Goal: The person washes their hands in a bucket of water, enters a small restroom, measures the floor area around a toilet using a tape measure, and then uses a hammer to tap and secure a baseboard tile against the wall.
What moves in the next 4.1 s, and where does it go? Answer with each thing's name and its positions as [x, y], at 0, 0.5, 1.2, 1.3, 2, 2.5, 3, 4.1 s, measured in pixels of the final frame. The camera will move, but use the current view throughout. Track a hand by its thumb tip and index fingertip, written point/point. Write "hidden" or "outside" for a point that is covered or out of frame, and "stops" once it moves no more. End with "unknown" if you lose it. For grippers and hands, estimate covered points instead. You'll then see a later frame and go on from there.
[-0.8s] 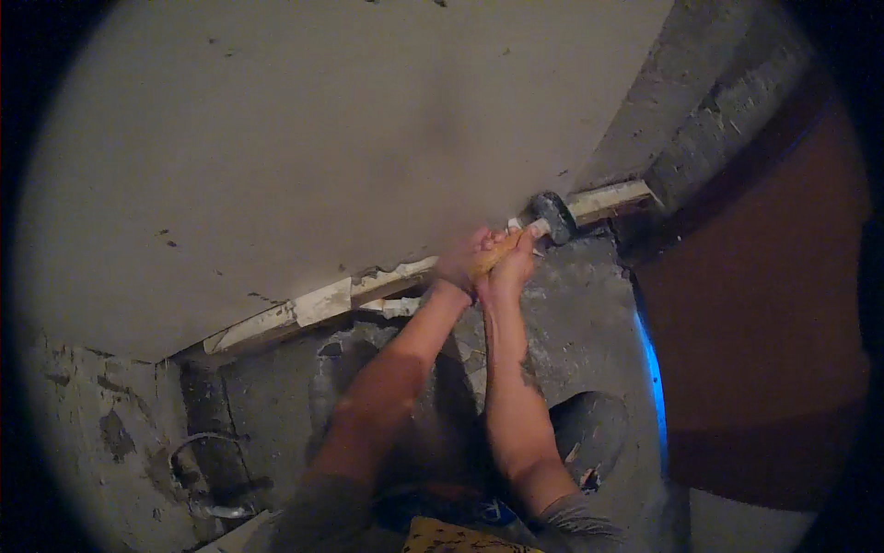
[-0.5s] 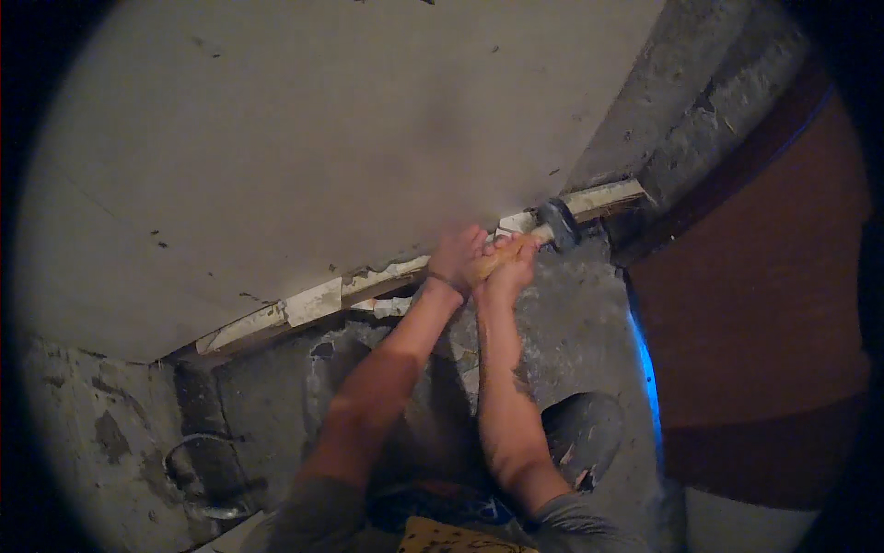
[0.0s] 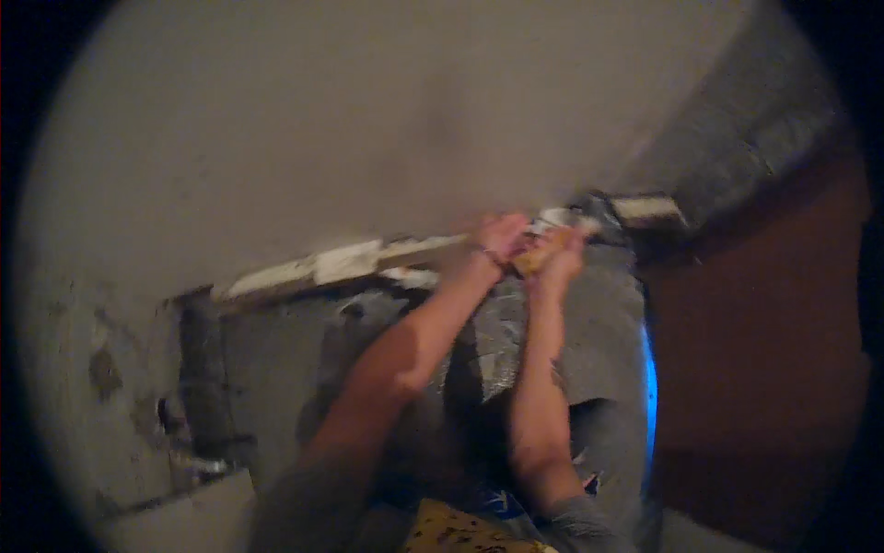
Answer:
rubber mallet with wooden handle: [583, 229] [477, 233] [425, 247] [425, 259] [440, 253] [446, 238] [512, 310] [530, 325]
left hand: [532, 224]/[539, 218] [387, 260]/[380, 249] [333, 247]/[325, 254] [334, 247]/[325, 254] [336, 243]/[327, 250] [334, 243]/[327, 251] [328, 253]/[323, 259] [325, 355]/[316, 348]
right hand: [591, 232]/[575, 229] [528, 241]/[539, 217] [488, 242]/[494, 222] [487, 249]/[492, 227] [491, 245]/[504, 222] [485, 239]/[503, 217] [542, 307]/[545, 288] [649, 443]/[653, 426]

